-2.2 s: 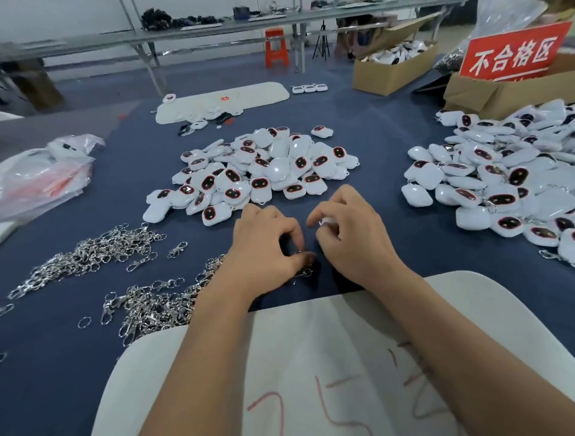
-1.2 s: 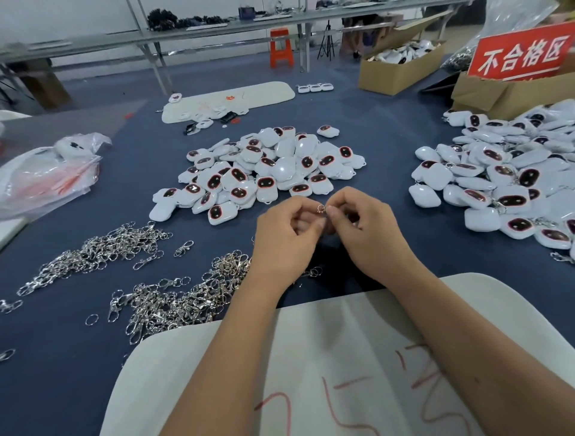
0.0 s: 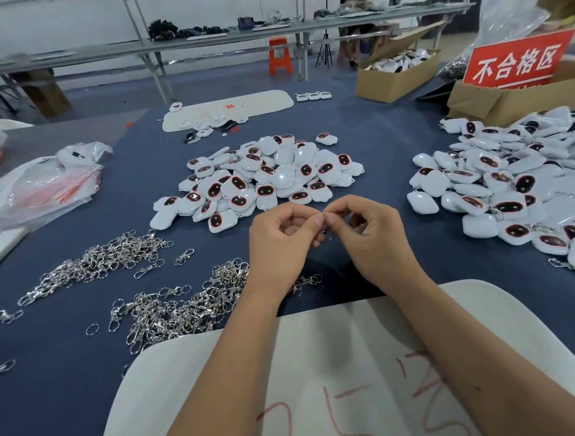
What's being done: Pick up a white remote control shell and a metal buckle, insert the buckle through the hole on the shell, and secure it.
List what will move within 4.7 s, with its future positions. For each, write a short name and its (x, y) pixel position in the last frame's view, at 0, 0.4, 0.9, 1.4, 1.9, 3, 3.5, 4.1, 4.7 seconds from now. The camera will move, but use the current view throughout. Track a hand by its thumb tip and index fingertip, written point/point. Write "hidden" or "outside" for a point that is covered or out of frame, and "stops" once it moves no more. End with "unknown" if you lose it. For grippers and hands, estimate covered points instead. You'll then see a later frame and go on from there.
metal swivel buckle: (324, 227) (330, 226) (337, 234) (321, 223) (323, 223) (324, 219) (327, 221) (324, 226) (324, 227)
left hand: (314, 219)/(321, 219) (311, 213)/(326, 199) (327, 224)/(334, 221) (311, 217)/(310, 224) (316, 219)/(317, 225) (315, 219)/(322, 226) (315, 213)/(323, 221) (313, 213)/(321, 222) (309, 221)/(320, 231)
right hand: (327, 217)/(325, 223) (334, 215)/(331, 230) (334, 219)/(333, 236) (325, 213)/(319, 221) (327, 216)/(324, 225) (326, 217)/(324, 226) (331, 214)/(329, 223) (329, 218)/(327, 226) (344, 209)/(360, 196)

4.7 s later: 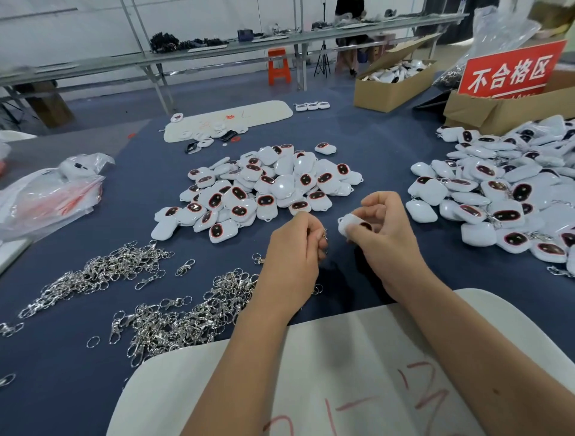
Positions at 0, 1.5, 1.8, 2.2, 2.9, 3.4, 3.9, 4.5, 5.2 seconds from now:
white remote control shell: (353, 226) (347, 226) (352, 224) (352, 223) (344, 227) (348, 219) (337, 217) (339, 220) (333, 215)
metal swivel buckle: (324, 237) (329, 248) (330, 234) (329, 232) (325, 242) (326, 233) (316, 231) (318, 235) (309, 213)
left hand: (309, 231)/(320, 241) (312, 245)/(323, 241) (321, 230)/(326, 239) (326, 241)/(331, 229) (314, 241)/(319, 246) (320, 226)/(320, 224) (311, 220)/(310, 214) (309, 230)/(320, 230) (306, 219)/(307, 213)
right hand: (344, 219)/(360, 205) (337, 220)/(342, 221) (346, 216)/(346, 221) (345, 214)/(345, 218) (333, 223)/(341, 220) (343, 210)/(347, 212) (329, 223)/(331, 208) (330, 215)/(333, 213) (329, 213)/(328, 208)

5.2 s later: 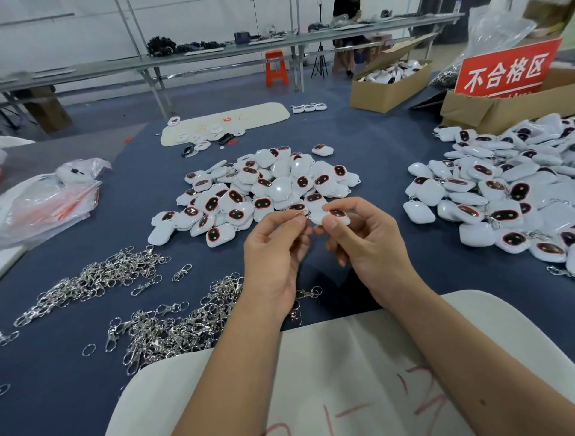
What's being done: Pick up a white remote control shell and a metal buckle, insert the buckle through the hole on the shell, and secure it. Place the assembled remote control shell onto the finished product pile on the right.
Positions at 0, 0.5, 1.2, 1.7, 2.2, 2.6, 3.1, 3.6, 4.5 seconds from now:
white remote control shell: (330, 218) (338, 217) (360, 215) hidden hidden hidden hidden hidden hidden
metal swivel buckle: (305, 216) (313, 227) (342, 229) hidden hidden hidden hidden hidden hidden
white remote control shell: (297, 207) (297, 207) (297, 207) (297, 207) (311, 215) (322, 221) (331, 232) (340, 245) (350, 236)
metal swivel buckle: hidden hidden hidden hidden hidden (279, 260) (284, 267) (296, 256) (318, 237)
white remote control shell: hidden hidden hidden hidden (309, 214) (299, 230) stops
left hand: (303, 222)/(303, 216) (308, 233)/(310, 226) (338, 229)/(339, 220) (350, 209)/(355, 199) (282, 237)/(302, 216) (297, 254)/(281, 251) (289, 255)/(282, 256) (310, 231)/(309, 234) (303, 245)/(312, 226)
right hand: (326, 216)/(324, 211) (337, 207)/(329, 215) (359, 193)/(357, 214) (398, 210)/(420, 177) (317, 250)/(305, 213) (305, 252)/(301, 219) (332, 233)/(328, 241) (319, 240)/(308, 228) (326, 236)/(321, 235)

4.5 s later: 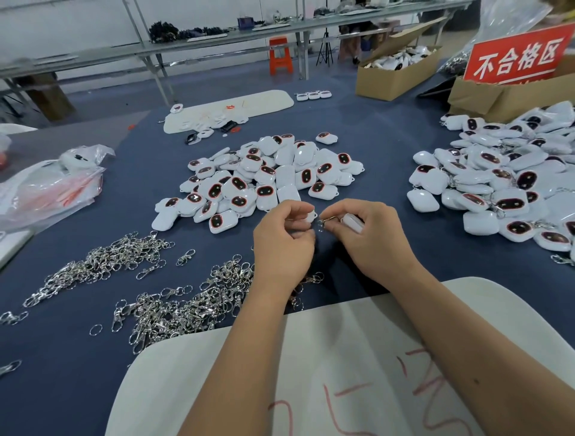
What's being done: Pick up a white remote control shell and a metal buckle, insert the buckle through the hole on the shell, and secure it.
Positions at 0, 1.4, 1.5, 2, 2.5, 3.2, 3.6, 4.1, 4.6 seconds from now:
left hand: (305, 232)/(315, 212) (316, 222)/(322, 222) (315, 221)/(322, 220) (315, 221)/(322, 223) (318, 216)/(323, 222) (314, 211)/(319, 217) (317, 214)/(322, 218) (315, 212)/(320, 219) (314, 217)/(322, 223)
right hand: (329, 223)/(323, 221) (332, 214)/(325, 218) (332, 214)/(326, 218) (331, 217)/(325, 221) (333, 217)/(324, 219) (331, 214)/(324, 219) (337, 211)/(330, 215) (332, 211)/(329, 215) (334, 208)/(327, 212)

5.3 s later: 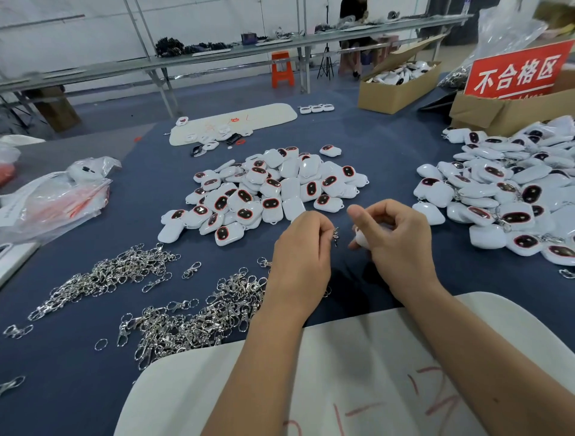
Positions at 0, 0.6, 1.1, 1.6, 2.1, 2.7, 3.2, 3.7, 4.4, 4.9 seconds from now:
white remote control shell: (368, 236) (358, 236) (366, 231) (357, 229) (359, 217) (358, 225) (358, 227) (363, 223) (358, 225) (358, 219)
metal swivel buckle: (335, 236) (333, 236) (331, 236) (333, 239) (337, 250) (339, 249) (339, 248) (346, 236) (342, 244) (344, 238)
left hand: (324, 230)/(330, 236) (321, 231)/(328, 237) (322, 226)/(329, 230) (324, 230)/(329, 236) (327, 236)/(333, 244) (326, 241)/(336, 247) (322, 246)/(335, 250) (334, 232)/(339, 237) (329, 238)/(337, 241) (334, 228)/(330, 220)
right hand: (351, 204)/(361, 227) (337, 234)/(328, 231) (339, 227)/(331, 228) (342, 228)/(335, 214) (354, 211)/(349, 210) (355, 215)/(341, 219) (356, 223)/(344, 227) (362, 220)/(346, 222) (356, 215)/(346, 223) (357, 209)/(349, 209)

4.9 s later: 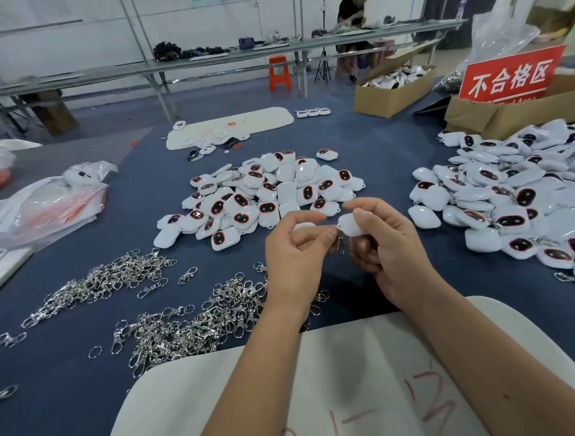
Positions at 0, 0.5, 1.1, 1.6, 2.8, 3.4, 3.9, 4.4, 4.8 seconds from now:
white remote control shell: (354, 224) (348, 226) (346, 216) (336, 222) (343, 218) (341, 227) (381, 211) hidden hidden
metal swivel buckle: (340, 243) (326, 233) (310, 222) (315, 221) (304, 227) (310, 240) (348, 224) hidden hidden
white remote control shell: (304, 227) (304, 227) (304, 227) (304, 227) (304, 227) (304, 227) (304, 227) (325, 232) (343, 236)
left hand: (330, 232)/(325, 224) (315, 238)/(327, 243) (323, 226)/(319, 219) (313, 229)/(313, 223) (320, 225)/(315, 221) (318, 244)/(323, 239) (355, 228)/(358, 219) (327, 244)/(331, 219) (307, 223)/(315, 219)
right hand: (353, 213)/(344, 213) (335, 223)/(336, 223) (344, 221)/(332, 208) (340, 219)/(326, 217) (339, 214)/(341, 217) (330, 221)/(337, 229) (375, 195)/(378, 219) (389, 214)/(418, 190) (312, 254)/(312, 215)

